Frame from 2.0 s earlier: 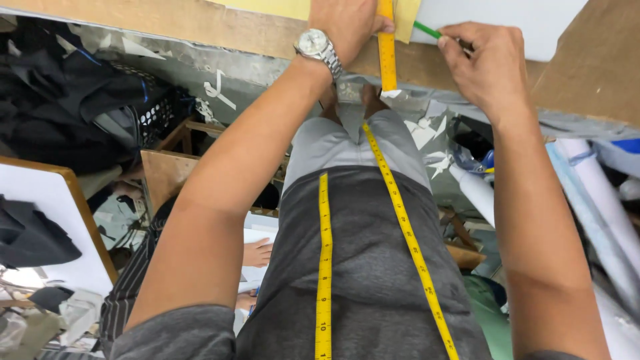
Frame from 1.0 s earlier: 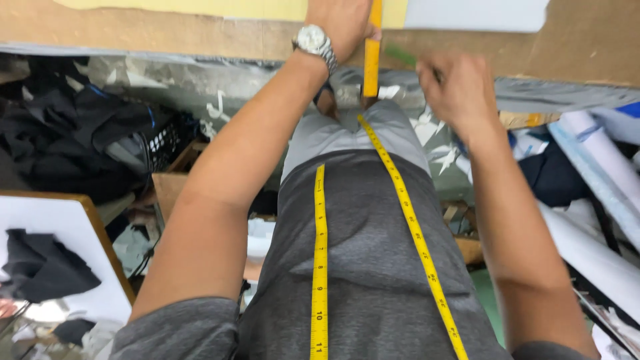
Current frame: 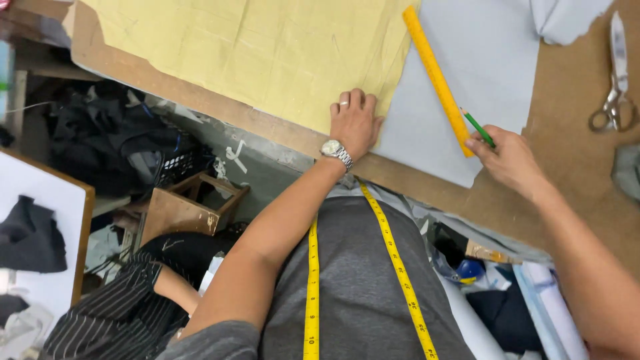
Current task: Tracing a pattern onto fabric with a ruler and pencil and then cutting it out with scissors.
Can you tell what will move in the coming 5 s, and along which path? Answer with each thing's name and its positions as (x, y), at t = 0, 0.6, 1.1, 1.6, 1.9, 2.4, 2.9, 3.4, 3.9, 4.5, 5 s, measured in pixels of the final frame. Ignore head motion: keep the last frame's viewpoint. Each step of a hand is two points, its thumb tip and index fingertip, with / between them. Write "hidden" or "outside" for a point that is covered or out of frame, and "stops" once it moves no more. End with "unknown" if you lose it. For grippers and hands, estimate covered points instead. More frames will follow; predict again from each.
yellow ruler: (438, 82) outside outside (469, 35) (364, 66) (333, 22) (347, 22) (333, 27) (302, 53) (318, 39) (322, 39)
green pencil: (479, 129) (571, 2) (484, 10) (486, 102) (440, 77) outside outside outside outside (337, 14) (324, 19)
yellow paper pattern: (260, 50) (177, 14) (177, 27) (177, 37) (177, 42) hidden hidden hidden hidden hidden hidden
left hand: (381, 118)/(369, 104) (223, 10)/(220, 18) unknown
right hand: (470, 142)/(475, 148) (541, 27)/(548, 26) (468, 28)/(468, 34) (455, 105)/(455, 110) (427, 80)/(429, 86) outside outside outside outside (355, 10)/(345, 9) (340, 10)/(329, 14)

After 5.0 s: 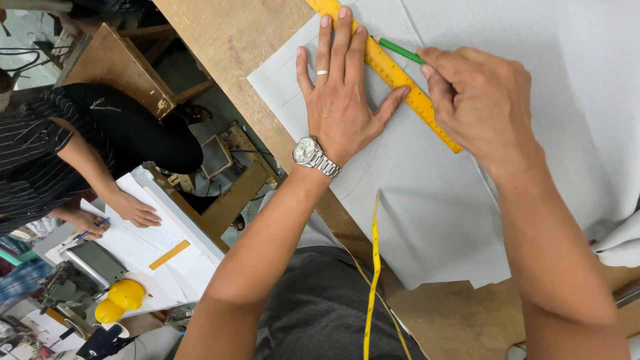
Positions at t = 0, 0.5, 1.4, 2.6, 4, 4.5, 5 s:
yellow ruler: (388, 68) (387, 71) (387, 68) (405, 51) hidden hidden hidden
green pencil: (408, 54) (404, 53) (432, 119) (451, 73) (549, 154) hidden hidden
metal tailor's scissors: hidden hidden (591, 316) (591, 316) hidden (476, 286) (403, 304)
left hand: (410, 85)/(362, 26) (411, 86)/(360, 28) (368, 121)/(350, 71) (396, 94)/(395, 33) outside (343, 175)/(364, 160) (335, 191)/(360, 160)
right hand: (434, 63)/(419, 53) (437, 65)/(417, 59) (438, 136)/(448, 122) (474, 92)/(467, 71) unknown

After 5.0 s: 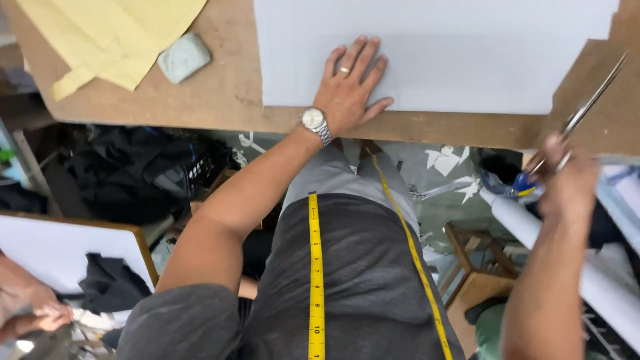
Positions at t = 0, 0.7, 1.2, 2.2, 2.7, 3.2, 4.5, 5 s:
metal tailor's scissors: (572, 122) (510, 157) (409, 179) (401, 151) (404, 153) (407, 142) (421, 125) (426, 110)
pale green stone weight: (184, 58) (190, 58) (324, 65) stops
left hand: (395, 98)/(384, 58) (203, 77)/(187, 35) (324, 88)/(331, 44) (381, 107)/(392, 91) (378, 106)/(392, 91) (380, 106)/(392, 91) (383, 113)/(394, 93) (380, 118)/(396, 94)
right hand: (545, 139)/(536, 160) (490, 167)/(482, 181) (402, 209)/(406, 217) (382, 183)/(400, 191) (385, 184)/(413, 194) (386, 174)/(415, 184) (409, 159)/(431, 163) (416, 146)/(440, 151)

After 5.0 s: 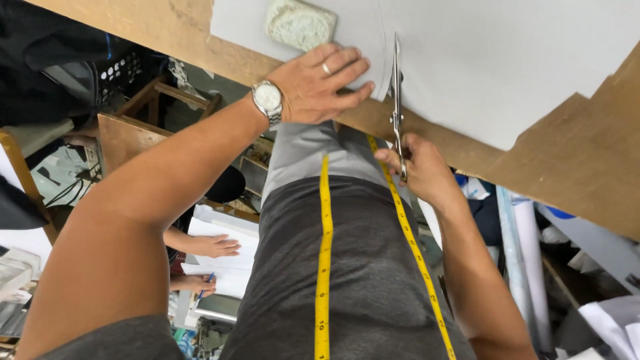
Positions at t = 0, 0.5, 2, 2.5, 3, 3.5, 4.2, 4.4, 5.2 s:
metal tailor's scissors: (397, 114) (403, 90) (403, 44) (393, 27) (384, 15) (380, 14) (363, 15) (358, 15) (418, 2)
left hand: (347, 104)/(372, 87) (350, 102)/(371, 86) (363, 31)/outside (360, 36)/outside (361, 33)/outside (361, 33)/outside outside outside outside
right hand: (374, 150)/(395, 161) (381, 136)/(404, 142) (383, 93)/(407, 99) (375, 78)/(394, 90) (359, 67)/(390, 83) (352, 64)/(385, 82) (335, 61)/(348, 78) (328, 54)/(342, 75) (422, 49)/(429, 65)

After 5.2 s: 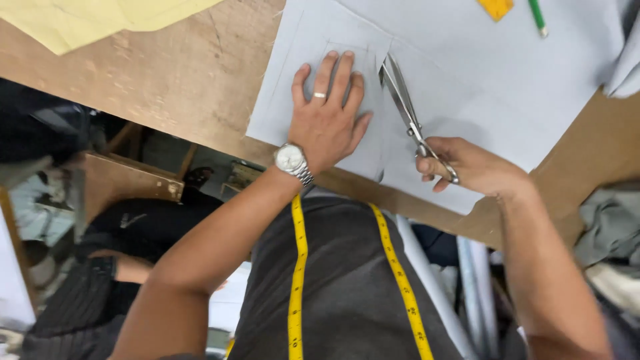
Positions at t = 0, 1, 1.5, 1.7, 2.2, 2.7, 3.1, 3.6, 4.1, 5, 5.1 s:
metal tailor's scissors: (413, 127) (466, 61) (457, 57) (443, 57) (450, 60) (434, 59) (461, 54) (446, 55) (438, 53) (399, 72) (395, 76)
left hand: (370, 112)/(357, 77) (368, 124)/(357, 82) (366, 126)/(356, 85) (366, 126)/(356, 84) (367, 124)/(356, 85) (369, 122)/(358, 83) (366, 121)/(355, 83) (368, 124)/(357, 82) (369, 121)/(357, 81) stops
right hand: (416, 162)/(420, 170) (487, 111)/(530, 77) (479, 108)/(520, 67) (464, 107)/(505, 72) (470, 109)/(515, 79) (451, 108)/(494, 75) (481, 107)/(524, 71) (464, 105)/(503, 72) (453, 104)/(497, 70) (396, 121)/(441, 102) (391, 124)/(435, 107)

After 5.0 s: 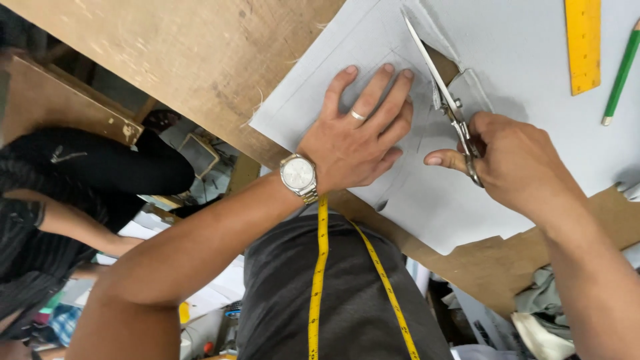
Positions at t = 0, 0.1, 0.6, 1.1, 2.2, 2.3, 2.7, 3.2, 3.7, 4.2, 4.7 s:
metal tailor's scissors: (451, 108) (445, 111) (430, 101) (428, 91) (503, 172) (550, 164) (550, 131) (592, 11) outside outside outside
large light gray fabric: (515, 85) (515, 85) (515, 85) (515, 85) (520, 147) (536, 143) outside stops
left hand: (398, 147)/(405, 104) (399, 147)/(405, 104) (397, 141)/(397, 116) (389, 138)/(397, 115) unknown
right hand: (429, 162)/(482, 157) (423, 163)/(474, 160) (407, 157)/(455, 156) (407, 148)/(460, 145) (469, 188)/(514, 184) (497, 180)/(552, 175) (548, 181)/(569, 182) outside outside outside outside

